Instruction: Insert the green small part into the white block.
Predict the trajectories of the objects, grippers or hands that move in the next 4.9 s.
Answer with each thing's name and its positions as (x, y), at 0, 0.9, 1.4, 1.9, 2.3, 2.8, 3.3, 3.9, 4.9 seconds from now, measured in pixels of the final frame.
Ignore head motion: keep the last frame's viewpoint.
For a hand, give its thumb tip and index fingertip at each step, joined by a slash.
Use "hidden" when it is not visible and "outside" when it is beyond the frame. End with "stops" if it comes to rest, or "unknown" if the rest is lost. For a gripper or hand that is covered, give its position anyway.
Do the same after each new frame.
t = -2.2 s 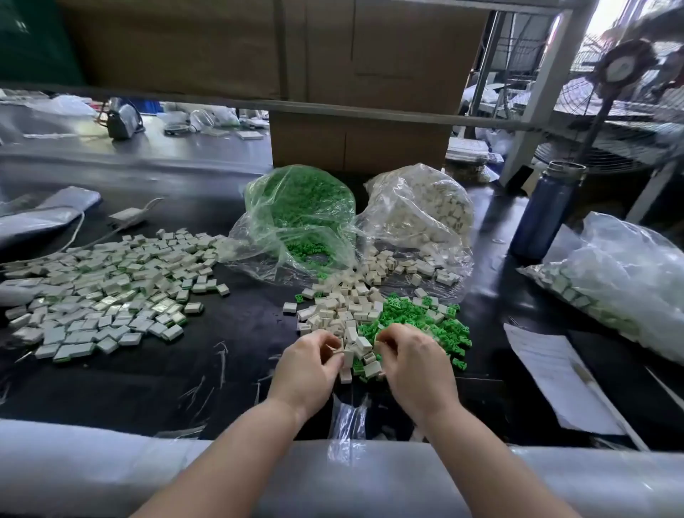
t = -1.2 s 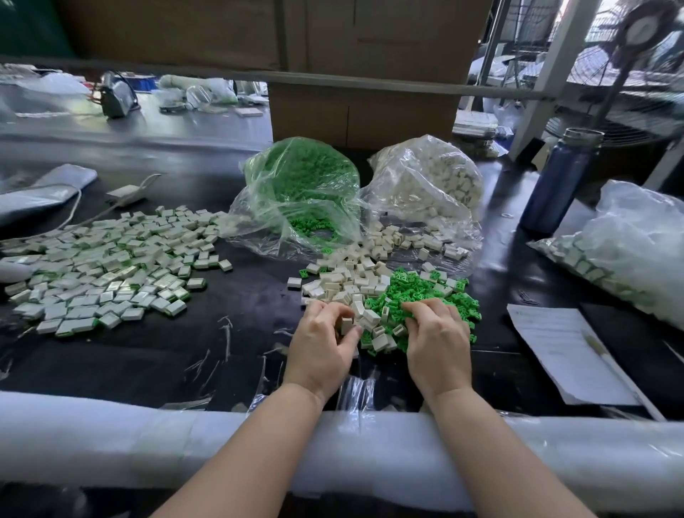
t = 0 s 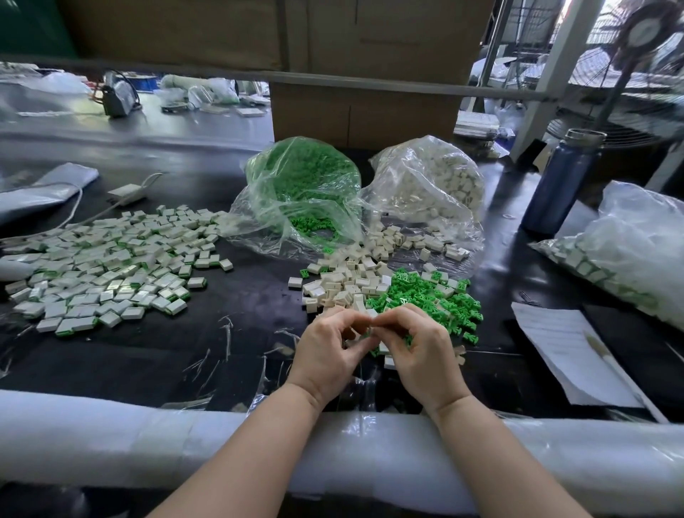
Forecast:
small green part: hidden hidden hidden hidden (406, 321) (392, 317) (378, 324) (372, 331) (375, 333)
left hand: (382, 332)/(378, 317) (371, 333)/(371, 325) stops
right hand: (374, 327)/(370, 323) (407, 311)/(402, 300) (406, 317)/(405, 311) (405, 316)/(405, 316) (406, 319)/(404, 311) (394, 318)/(393, 309) (381, 326)/(379, 327) (374, 329)/(369, 325) (375, 332)/(373, 326)

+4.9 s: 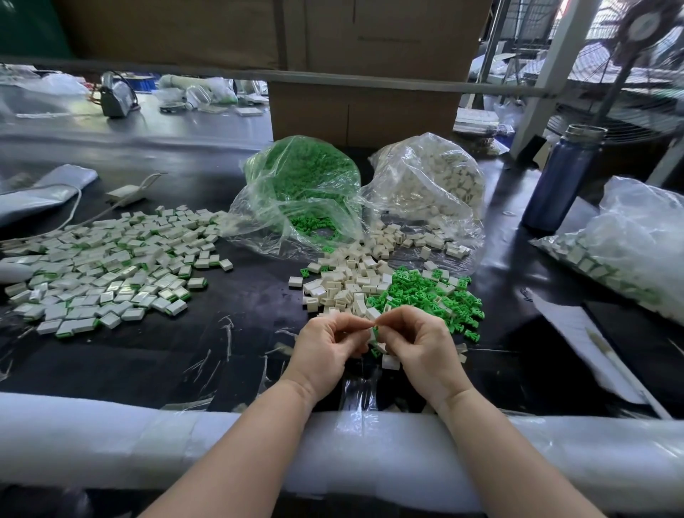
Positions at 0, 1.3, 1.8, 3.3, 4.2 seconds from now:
white block: (371, 334) (374, 351) (367, 326) (363, 331) (369, 332)
left hand: (369, 333)/(377, 324) (376, 348)/(382, 343) (372, 328)/(377, 320) (368, 332)/(374, 328) (380, 335)/(386, 328)
right hand: (376, 331)/(374, 325) (375, 346)/(376, 338) (389, 316)/(388, 326) (378, 349)/(376, 332) (373, 326)/(365, 326)

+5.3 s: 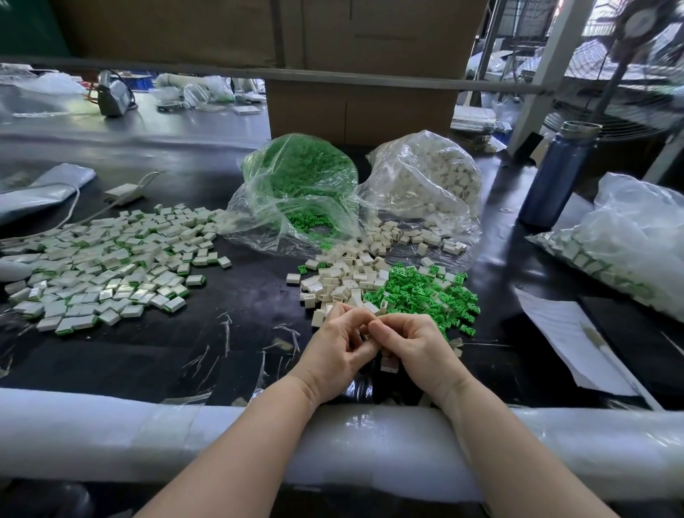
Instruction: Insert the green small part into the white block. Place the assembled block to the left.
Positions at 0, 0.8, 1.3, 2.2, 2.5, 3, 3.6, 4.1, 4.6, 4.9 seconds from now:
white block: (364, 333) (367, 317) (351, 315) (279, 311) stops
small green part: hidden (370, 324) (353, 310) (300, 316) (283, 318) stops
white block: hidden hidden hidden (349, 327) (350, 328) (349, 322) (361, 328) (363, 325) (370, 331) (370, 338)
small green part: hidden hidden hidden hidden hidden hidden (388, 315) (379, 317) (375, 324) (375, 331)
left hand: (382, 336)/(387, 331) (376, 326)/(379, 321) (354, 316)/(358, 304) (336, 311)/(330, 287) (353, 324)/(351, 309) (355, 318)/(358, 310) (363, 329)/(364, 317) (366, 326)/(365, 319) (372, 332)/(376, 324) (370, 337)/(378, 333)
right hand: (364, 324)/(355, 332) (371, 314)/(369, 311) (384, 312)/(384, 311) (365, 346)/(371, 341) (360, 342)/(373, 334) (385, 312)/(387, 323) (391, 309)/(387, 312) (381, 317)/(380, 313) (374, 328)/(375, 324) (373, 336)/(378, 328)

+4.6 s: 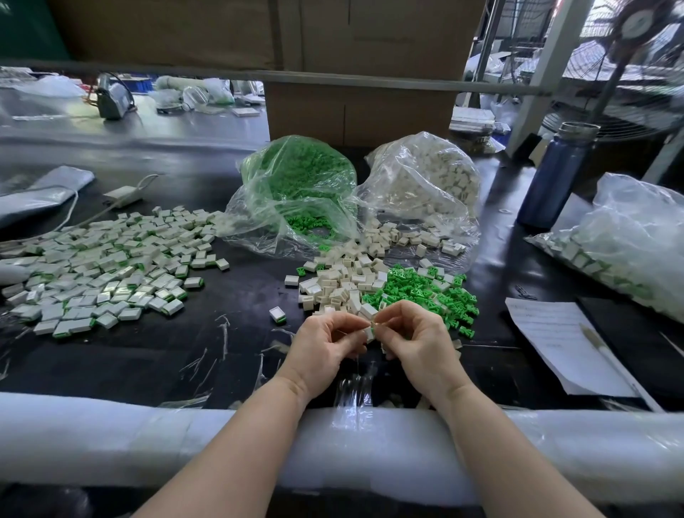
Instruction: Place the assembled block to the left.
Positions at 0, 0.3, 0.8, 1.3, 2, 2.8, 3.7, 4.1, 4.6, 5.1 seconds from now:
white block: (368, 333) (368, 341) (370, 349) (370, 326) (368, 341) (369, 330) (371, 327) (362, 332) (364, 329) (364, 337)
left hand: (370, 334)/(374, 326) (368, 339)/(376, 335) (372, 346)/(378, 341) (368, 324)/(375, 318) (369, 336)/(376, 335) (370, 327)/(376, 327) (374, 329)/(383, 325) (369, 333)/(375, 331) (378, 333)/(380, 324) (379, 340)/(386, 335)
right hand: (372, 330)/(373, 326) (371, 338)/(376, 330) (370, 345)/(374, 336) (376, 322)/(375, 319) (373, 332)/(375, 340) (373, 324)/(373, 326) (368, 326)/(374, 331) (364, 334)/(366, 331) (367, 316)/(357, 327) (362, 326)/(355, 336)

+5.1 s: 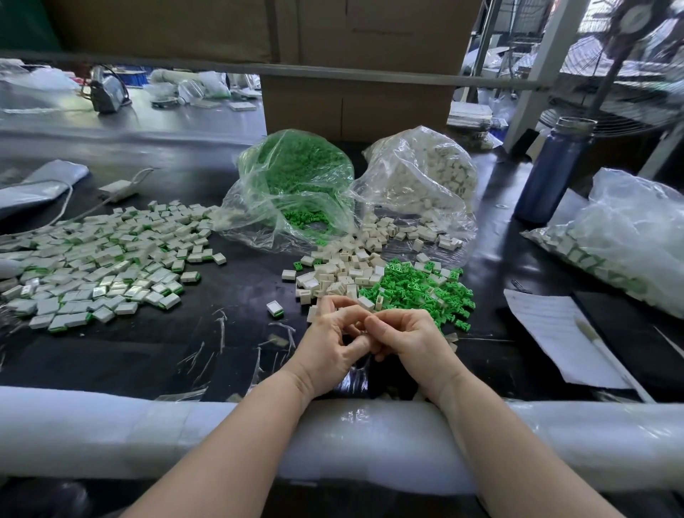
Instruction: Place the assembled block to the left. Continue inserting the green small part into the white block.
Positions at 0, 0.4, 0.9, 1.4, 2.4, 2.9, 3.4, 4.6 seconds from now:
white block: (361, 330) (360, 329) (360, 330) (361, 319) (298, 309) (269, 305) stops
small green part: hidden hidden hidden (367, 319) hidden hidden (276, 309) (276, 309)
left hand: (376, 334)/(383, 328) (374, 335)/(384, 333) (373, 337)/(381, 335) (372, 321)/(372, 319) (298, 304)/(279, 290) (331, 311)/(333, 288) (335, 313)/(339, 305) (346, 317)/(346, 317)
right hand: (359, 319)/(352, 329) (360, 321)/(356, 332) (361, 322)/(356, 334) (368, 315)/(369, 311) (395, 309)/(395, 310) (371, 321)/(369, 315) (362, 323)/(361, 311) (363, 322)/(359, 306)

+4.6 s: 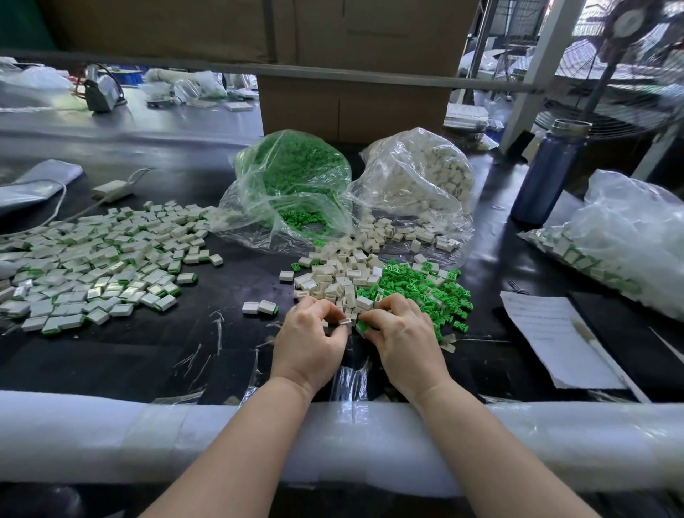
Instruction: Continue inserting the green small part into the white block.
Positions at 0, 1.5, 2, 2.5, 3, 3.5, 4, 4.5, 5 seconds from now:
white block: (344, 323) (350, 321) (363, 327) (359, 325) (361, 327) (364, 338) (360, 328) (365, 333) (366, 332)
left hand: (344, 318)/(345, 319) (355, 321)/(356, 321) (365, 330)/(367, 322) (361, 327)/(362, 320) (363, 328)/(365, 322) (362, 334)/(370, 330) (369, 333)/(371, 322) (365, 330)/(370, 330) (368, 329)/(374, 330)
right hand: (362, 323)/(357, 307) (374, 319)/(375, 324) (370, 319)/(372, 317) (368, 324)/(371, 325) (368, 324)/(370, 326) (366, 334)/(370, 326) (369, 321)/(370, 321) (368, 325)/(368, 330) (366, 325)/(370, 331)

